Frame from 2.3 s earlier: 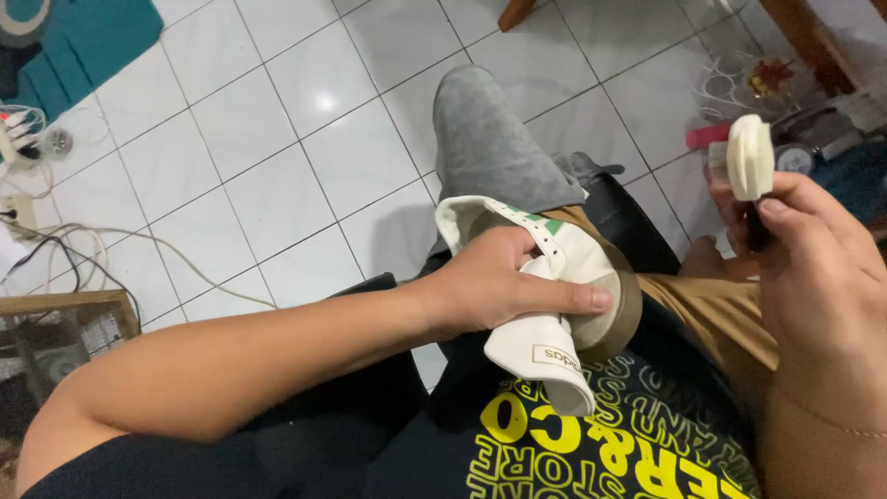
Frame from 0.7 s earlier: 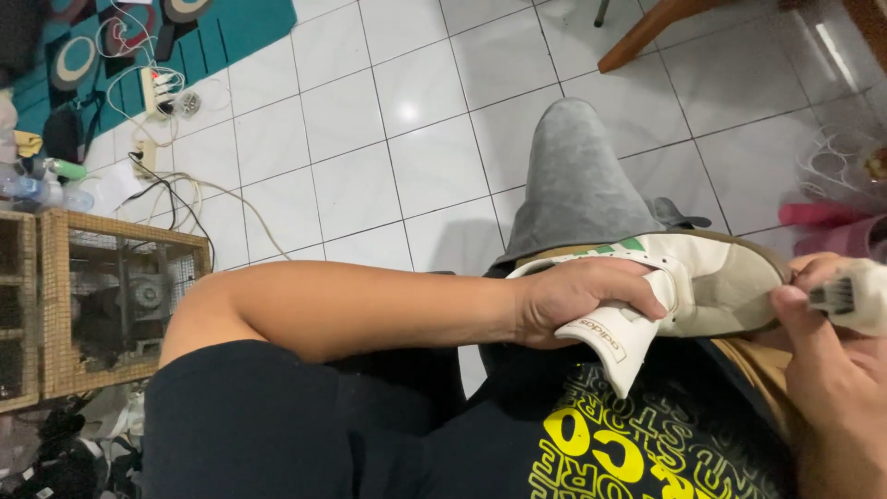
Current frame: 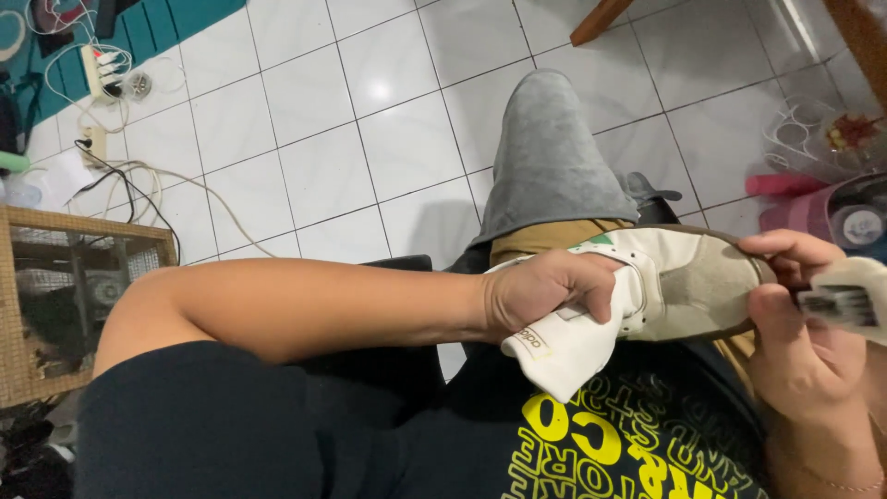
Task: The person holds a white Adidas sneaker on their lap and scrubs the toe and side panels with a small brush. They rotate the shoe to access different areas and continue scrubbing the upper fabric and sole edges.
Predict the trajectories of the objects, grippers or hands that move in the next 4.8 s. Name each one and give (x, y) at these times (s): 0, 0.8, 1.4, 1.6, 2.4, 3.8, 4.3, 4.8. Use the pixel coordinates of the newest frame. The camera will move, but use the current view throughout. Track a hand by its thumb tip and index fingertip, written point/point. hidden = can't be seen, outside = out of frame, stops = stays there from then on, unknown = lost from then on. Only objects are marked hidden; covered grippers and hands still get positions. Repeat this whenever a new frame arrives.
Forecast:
white Adidas sneaker with green stripes: (631, 288) (571, 256) (564, 272) (566, 280) (570, 311) (568, 322) (572, 316) (578, 319)
small white shoe brush with black handle: (845, 302) outside (758, 262) (714, 246) (693, 332) (688, 362) (719, 347) (704, 367)
left hand: (609, 311)/(606, 306) (533, 271)/(584, 258) (564, 248)/(629, 239) (585, 262)/(637, 274) (621, 302)/(669, 333) (648, 329)/(691, 381) (652, 323)/(701, 375) (653, 327)/(679, 385)
right hand: (767, 284)/(758, 244) outside (828, 255)/(832, 217) (767, 237)/(796, 212) (716, 302)/(743, 293) (703, 333)/(725, 330) (754, 325)/(766, 308) (725, 346)/(744, 329)

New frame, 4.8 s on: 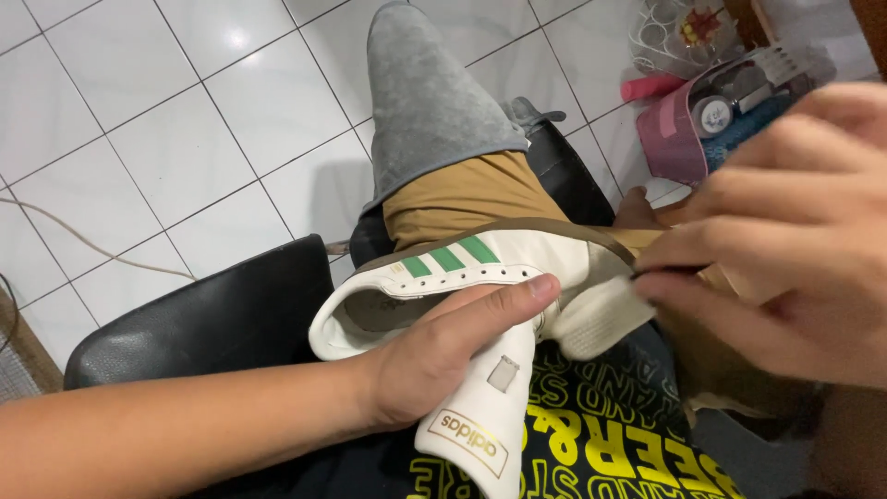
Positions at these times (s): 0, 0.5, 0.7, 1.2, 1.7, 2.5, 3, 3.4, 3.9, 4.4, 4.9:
small white shoe brush with black handle: (610, 313) (581, 326) (616, 285) (573, 336) (720, 156) (691, 165) (684, 167) (677, 170) (674, 172) (670, 174) (664, 183)
left hand: (553, 283)/(588, 336) (552, 285)/(598, 333) (549, 280)/(602, 317) (545, 271)/(583, 317) (556, 302)/(557, 331) (558, 312)/(528, 339) (556, 314)/(557, 321) (543, 344)/(508, 348) (549, 329)/(514, 342) (547, 330)/(507, 344) (547, 318)/(535, 339)
right hand: (628, 286)/(644, 261) (597, 297)/(619, 276) (653, 263)/(659, 227) (587, 308)/(609, 284) (776, 116)/(775, 153) (758, 183)/(718, 214) (745, 182)/(701, 202) (738, 186)/(691, 206) (738, 188)/(688, 208) (733, 192)/(682, 209) (731, 205)/(705, 189)

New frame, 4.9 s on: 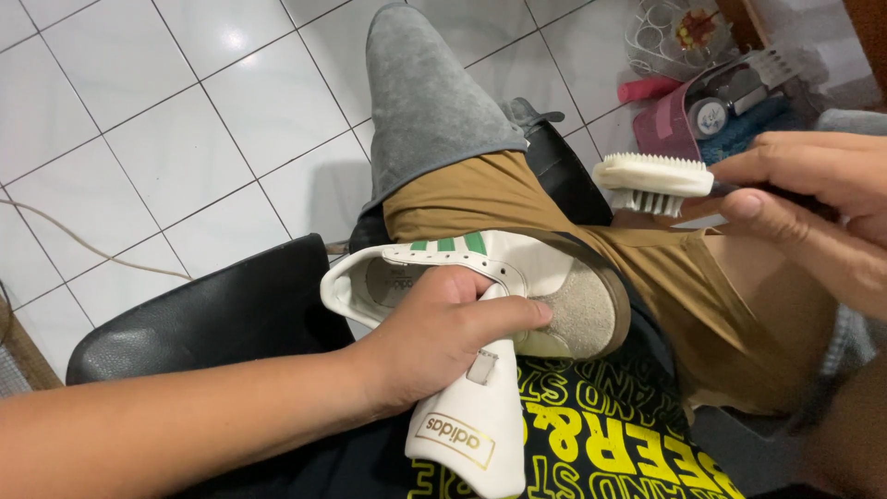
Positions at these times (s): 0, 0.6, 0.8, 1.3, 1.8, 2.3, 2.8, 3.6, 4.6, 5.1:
white Adidas sneaker with green stripes: (478, 291) (479, 278) (469, 271) (476, 280) (475, 278) (476, 277) (476, 274) (474, 272) (478, 286) (491, 285)
small white shoe brush with black handle: (663, 180) (654, 233) (586, 291) (580, 316) (623, 268) (582, 320) (584, 308) (583, 306) (617, 296) (694, 143)
left hand: (547, 315)/(535, 336) (511, 281)/(517, 313) (509, 269)/(544, 297) (525, 288)/(532, 341) (527, 284)/(536, 325) (522, 276)/(520, 344) (522, 273)/(523, 344) (519, 270)/(516, 336) (537, 294)/(526, 330) (564, 329)/(567, 317)
right hand: (729, 202)/(703, 186) (702, 226)/(684, 194) (619, 257)/(623, 242) (601, 284)/(618, 273) (657, 241)/(658, 216) (596, 283)/(609, 272) (604, 282)/(609, 265) (596, 279)/(607, 262) (644, 263)/(648, 245) (755, 111)/(767, 119)

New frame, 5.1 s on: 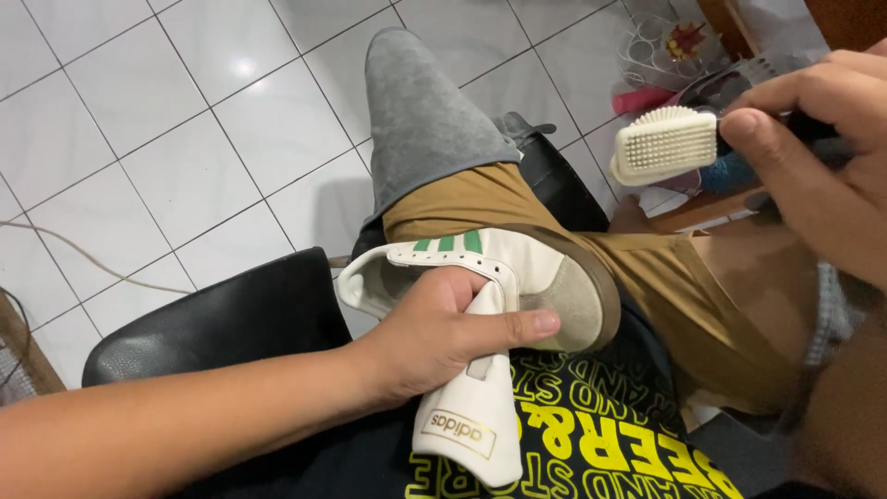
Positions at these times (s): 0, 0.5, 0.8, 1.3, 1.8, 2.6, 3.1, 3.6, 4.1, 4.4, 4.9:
white Adidas sneaker with green stripes: (482, 287) (460, 242) (446, 231) (457, 258) (464, 241) (752, 366) (776, 359) (738, 343) (709, 333) stops
small white shoe brush with black handle: (672, 146) (665, 146) (667, 148) (664, 148) (673, 128) outside outside outside (781, 440) (778, 444) (853, 421)
left hand: (552, 325)/(557, 315) (517, 258)/(525, 259) (519, 273)/(494, 283) (516, 295)/(509, 298) (494, 313)/(483, 294) outside/(795, 478) (831, 442)/(832, 442) (805, 322)/(760, 383) (792, 353)/(763, 392) (799, 357)/(771, 401) (799, 357)/(757, 403)
right hand: (726, 113)/(739, 120) (720, 117)/(738, 120) (719, 119)/(739, 118) (712, 125)/(737, 125) (734, 105)/(745, 111) (867, 478)/outside outside outside (826, 437)/(826, 435) (815, 443)/(830, 440) outside

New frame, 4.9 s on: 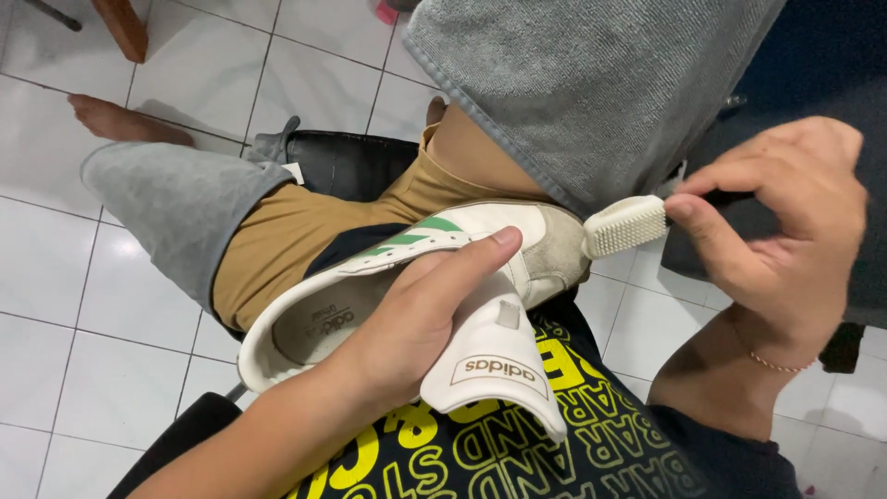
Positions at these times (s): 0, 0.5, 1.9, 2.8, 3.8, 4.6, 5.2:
white Adidas sneaker with green stripes: (419, 284) (417, 289) (410, 296) (411, 293) (418, 289) (428, 302) (422, 297)
small white shoe brush with black handle: (631, 225) (566, 293) (571, 280) (602, 252) (617, 274) (590, 279) (571, 297)
left hand: (509, 235)/(496, 315) (512, 232)/(557, 290) (524, 244)/(538, 338) (522, 240)/(518, 337) (516, 234)/(532, 309) (554, 272)/(589, 300) (546, 268)/(547, 347)
right hand: (666, 195)/(685, 195) (583, 265)/(600, 248) (594, 255)/(616, 236) (635, 223)/(652, 214) (644, 248)/(660, 244) (617, 258)/(626, 242) (595, 270)/(611, 257)

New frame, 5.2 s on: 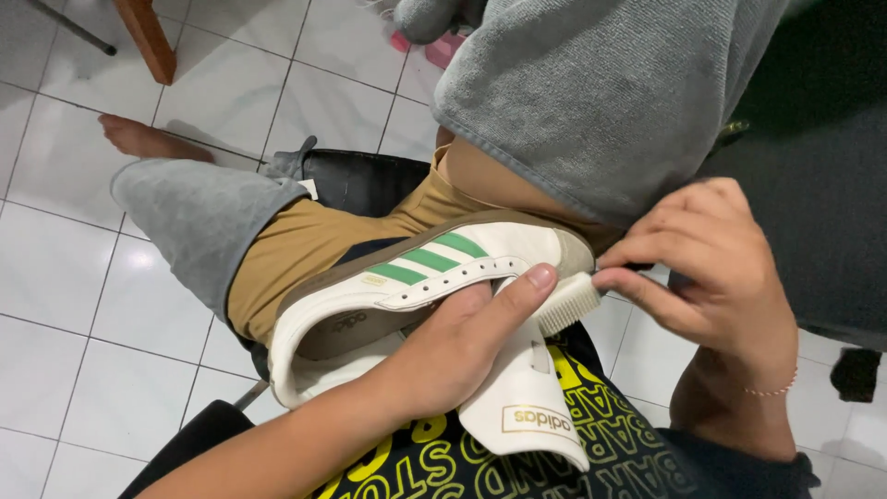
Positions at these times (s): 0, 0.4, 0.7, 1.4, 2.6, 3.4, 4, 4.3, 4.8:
white Adidas sneaker with green stripes: (432, 298) (429, 297) (430, 296) (425, 296) (425, 293) (401, 267) (311, 229) (281, 227) (283, 236)
small white shoe brush with black handle: (571, 302) (605, 248) (596, 262) (609, 248) (594, 295) (726, 286) (704, 47) outside (637, 46)
left hand: (546, 271)/(548, 346) (544, 265)/(579, 317) (546, 264)/(540, 351) (540, 260)/(578, 314) (542, 258)/(497, 340) (422, 248)/(478, 251) (341, 223)/(353, 262) (314, 233)/(324, 296) (312, 257)/(396, 210)
right hand: (593, 277)/(608, 265) (634, 220)/(655, 217) (622, 237)/(635, 232) (637, 221)/(650, 222) (615, 272)/(624, 257) (752, 255)/(724, 243) (554, 219)/(586, 159) (451, 148)/(507, 83) (492, 185)/(542, 140)

